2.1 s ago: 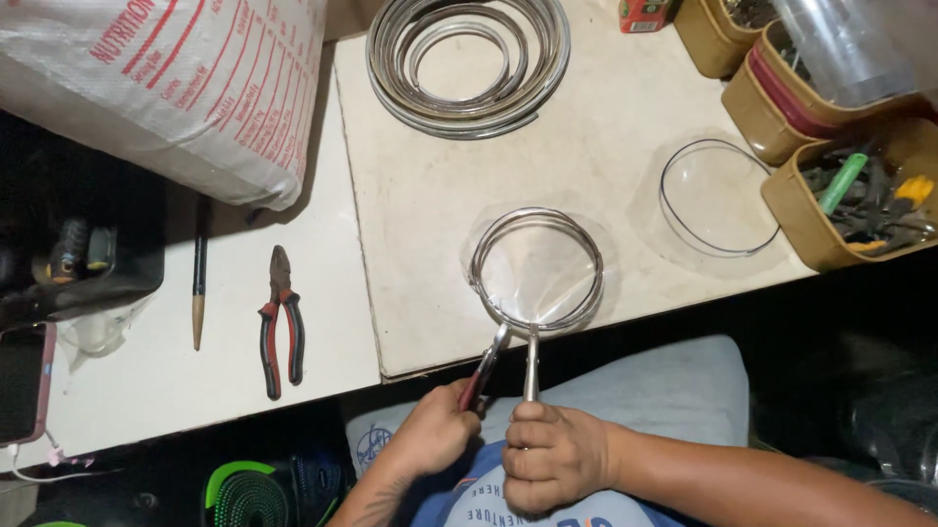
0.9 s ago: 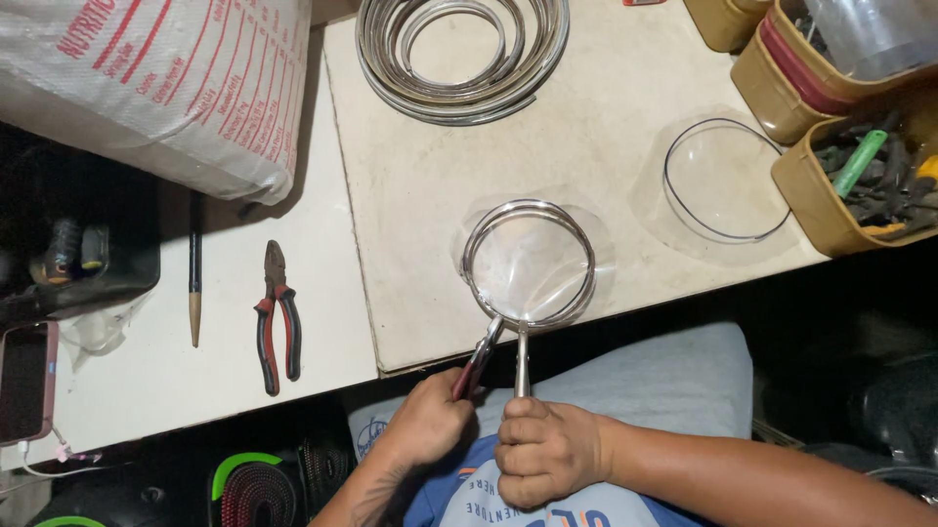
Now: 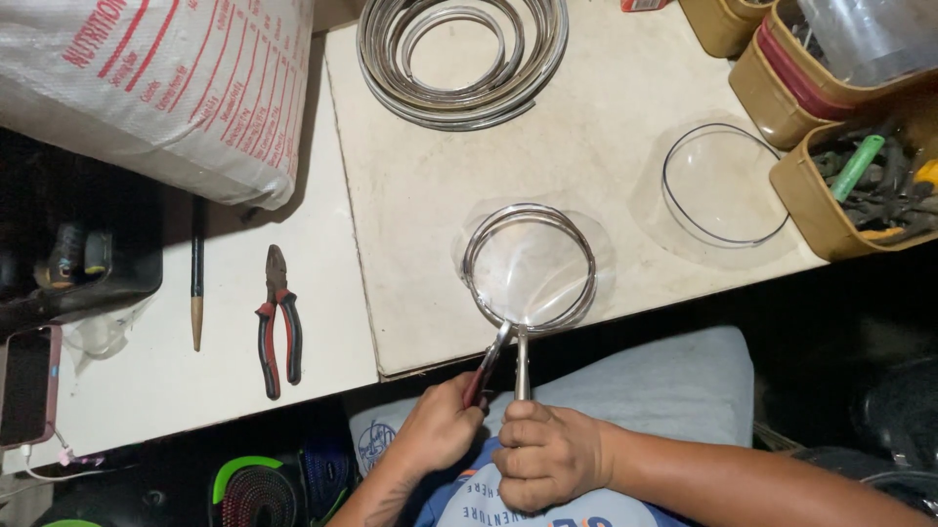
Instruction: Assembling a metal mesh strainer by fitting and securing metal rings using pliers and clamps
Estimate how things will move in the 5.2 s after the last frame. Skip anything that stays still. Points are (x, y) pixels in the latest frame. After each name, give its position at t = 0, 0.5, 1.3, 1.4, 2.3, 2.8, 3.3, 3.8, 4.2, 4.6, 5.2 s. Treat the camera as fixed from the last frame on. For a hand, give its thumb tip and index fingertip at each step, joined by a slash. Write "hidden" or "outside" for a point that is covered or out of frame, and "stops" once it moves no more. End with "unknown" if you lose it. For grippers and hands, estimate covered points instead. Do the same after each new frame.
metal strainer ring with clear mesh: (529, 268) (532, 271) (529, 271) (529, 272) (523, 271) (516, 255) (509, 254) (509, 260) (508, 248) (516, 239) (525, 240)
maroon-handled slip-joint pliers: (485, 367) (486, 368) (466, 361) (465, 362) (447, 361) (403, 301) (383, 299) stops
silver locking pliers: (522, 372) (523, 373) (527, 373) (526, 374) (524, 373) (504, 378) (485, 370) (482, 388) (464, 388) (437, 375) (323, 293)
left hand: (471, 414)/(476, 407) (482, 405)/(478, 414) (448, 412)/(442, 407) (449, 406)/(445, 408) (440, 413)/(426, 400) (393, 322)/(387, 303) (499, 392)/(508, 386) (480, 419)/(512, 385) (444, 412)/(499, 385) (435, 414)/(468, 373) (410, 265)/(373, 225)
right hand: (504, 488)/(506, 486) (501, 488)/(505, 484) (522, 498)/(518, 489) (518, 497)/(514, 489) (511, 489)/(515, 483) (483, 433)/(484, 454) (480, 457)/(461, 454) (567, 308)/(553, 330) (553, 271)/(559, 301) (563, 251)/(564, 254) (583, 248)/(586, 227)

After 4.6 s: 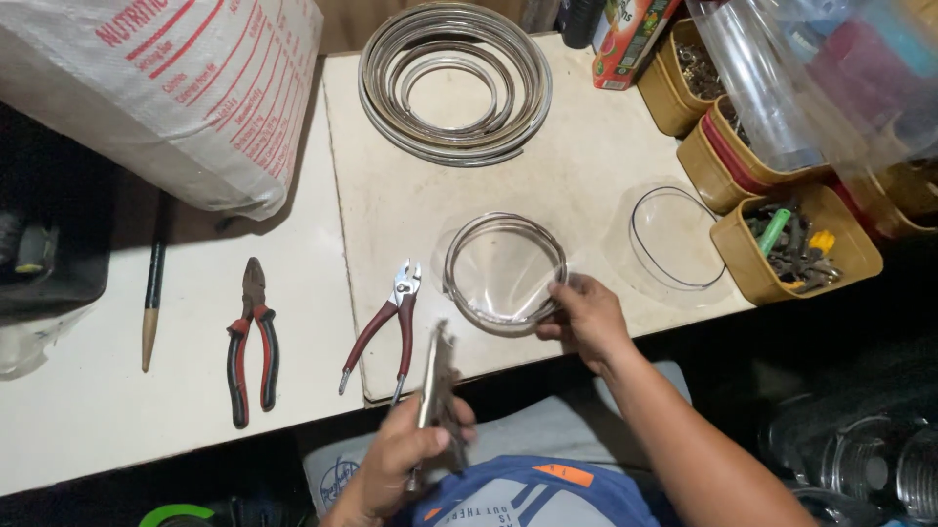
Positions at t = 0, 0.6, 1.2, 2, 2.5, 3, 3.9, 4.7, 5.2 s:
metal strainer ring with clear mesh: (506, 271) (513, 272) (532, 302) (526, 308) (530, 308) (528, 309) (529, 309) (523, 257) (517, 254)
silver locking pliers: (437, 398) (317, 310) (342, 303) stops
left hand: (445, 436)/(467, 397) (418, 286)/(378, 246) (495, 272)/(482, 269) (485, 277)/(476, 272) (487, 280)/(479, 273) (486, 278)/(476, 274) (488, 278)/(477, 275) (462, 263)/(463, 263) (472, 291)/(467, 292)
right hand: (551, 284)/(549, 288) (568, 283)/(567, 265) (573, 262)/(566, 262) (567, 269)/(562, 268) (567, 272)/(564, 269) (565, 272)/(562, 269) (564, 275)/(562, 271) (565, 307)/(546, 288) (515, 310)/(525, 298)

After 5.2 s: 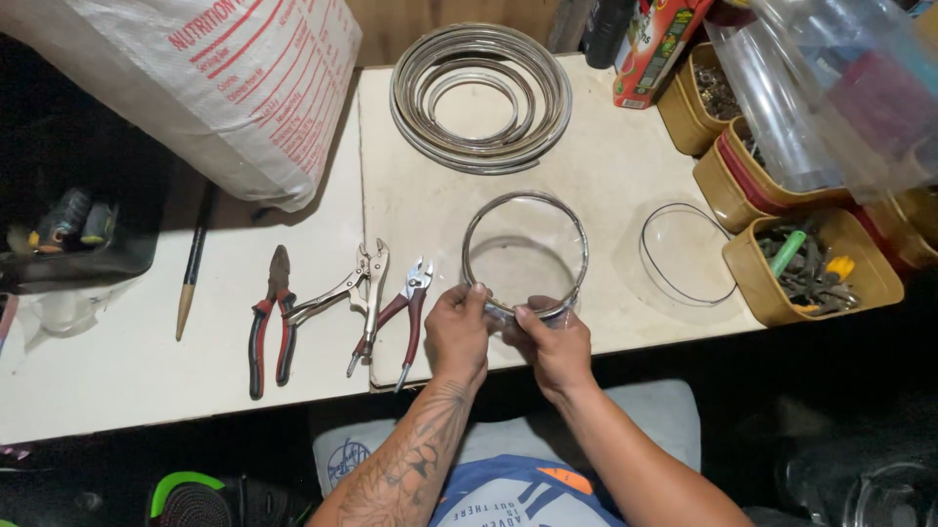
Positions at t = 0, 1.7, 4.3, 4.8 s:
left hand: (479, 287)/(475, 289) (89, 213)/(61, 194) (34, 119)/(26, 126) (48, 134)/(40, 126)

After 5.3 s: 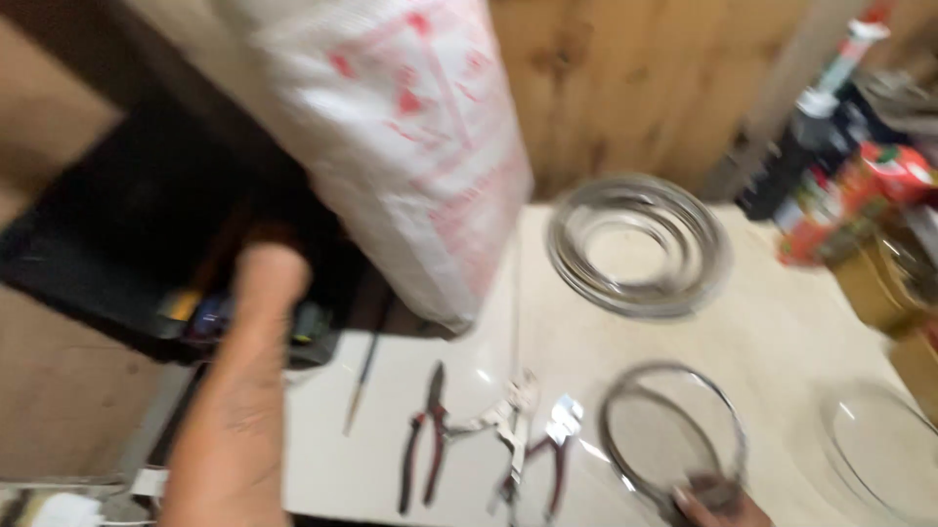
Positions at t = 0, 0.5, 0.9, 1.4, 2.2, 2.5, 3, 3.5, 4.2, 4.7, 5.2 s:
metal strainer ring with clear mesh: (673, 436) (683, 431) (684, 431) (688, 433) (727, 432) (725, 430) (700, 426) (716, 437) (765, 471) (753, 471) (769, 447)
black spring clamp with orange tips: hidden (324, 361) (390, 452) outside outside outside outside outside outside outside outside
left hand: (288, 261)/(285, 269) (343, 396)/(318, 394) (435, 513)/(439, 482) outside outside outside outside outside outside outside outside
right hand: (680, 491)/(694, 483) (694, 498)/(699, 480) (698, 500)/(702, 481) (699, 500)/(706, 482) (716, 481)/(725, 478) (711, 481)/(724, 476) (692, 481)/(708, 475) (704, 485)/(722, 481) outside outside (782, 522)/(791, 504)

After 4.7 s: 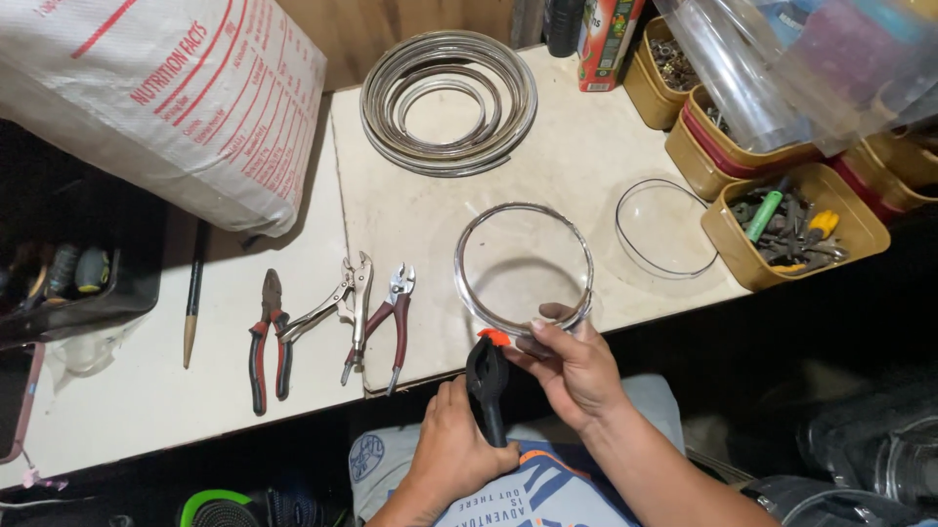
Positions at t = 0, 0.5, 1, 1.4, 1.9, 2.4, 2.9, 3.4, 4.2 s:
metal strainer ring with clear mesh: (523, 269) (534, 245) (517, 255) (536, 253) (517, 248) (511, 262) (500, 280) (535, 246) (535, 256)
black spring clamp with orange tips: (488, 385) (501, 387) (503, 390) (499, 389) (507, 390) stops
left hand: (515, 448)/(474, 382) (515, 454)/(482, 380) (517, 456)/(485, 380) (516, 454)/(482, 380) (515, 455)/(487, 380) (516, 451)/(487, 377) (518, 449)/(485, 371) (529, 465)/(509, 394) (534, 469)/(520, 420)
right hand: (534, 326)/(548, 310) (549, 302)/(558, 286) (549, 309)/(550, 289) (567, 308)/(569, 288) (557, 299)/(556, 282) (554, 306)/(552, 287) (545, 316)/(543, 298) (555, 306)/(563, 288) (552, 311)/(561, 295)

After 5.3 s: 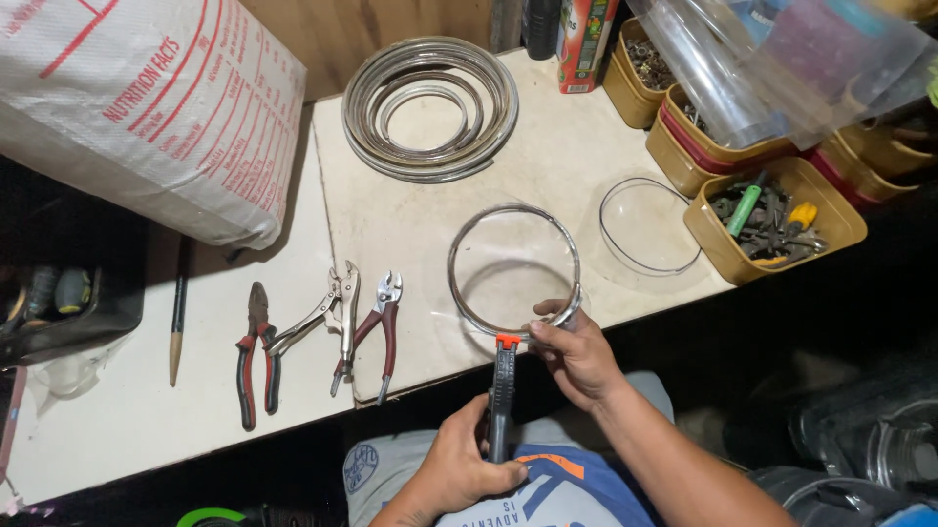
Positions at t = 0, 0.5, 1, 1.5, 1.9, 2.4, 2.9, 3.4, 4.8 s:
metal strainer ring with clear mesh: (513, 272) (491, 296) (502, 285) (500, 289) (499, 301) (496, 300) (503, 300) (488, 243) (499, 255)
black spring clamp with orange tips: (503, 397) (495, 379) (496, 385) (496, 384) (498, 388) (520, 385) (529, 385) (482, 318) (499, 310)
left hand: (524, 466)/(510, 425) (521, 450)/(508, 405) (519, 451)/(503, 417) (517, 447)/(506, 412) (518, 436)/(514, 414) (503, 397)/(507, 368) (491, 400)/(497, 393) (473, 376)/(449, 336) (453, 327)/(453, 344)
right hand: (531, 327)/(539, 311) (515, 346)/(524, 329) (519, 336)/(528, 320) (518, 336)/(528, 322) (514, 335)/(519, 324) (541, 372)/(540, 353) (539, 378)/(524, 356) (498, 326)/(489, 299) (562, 307)/(570, 320)

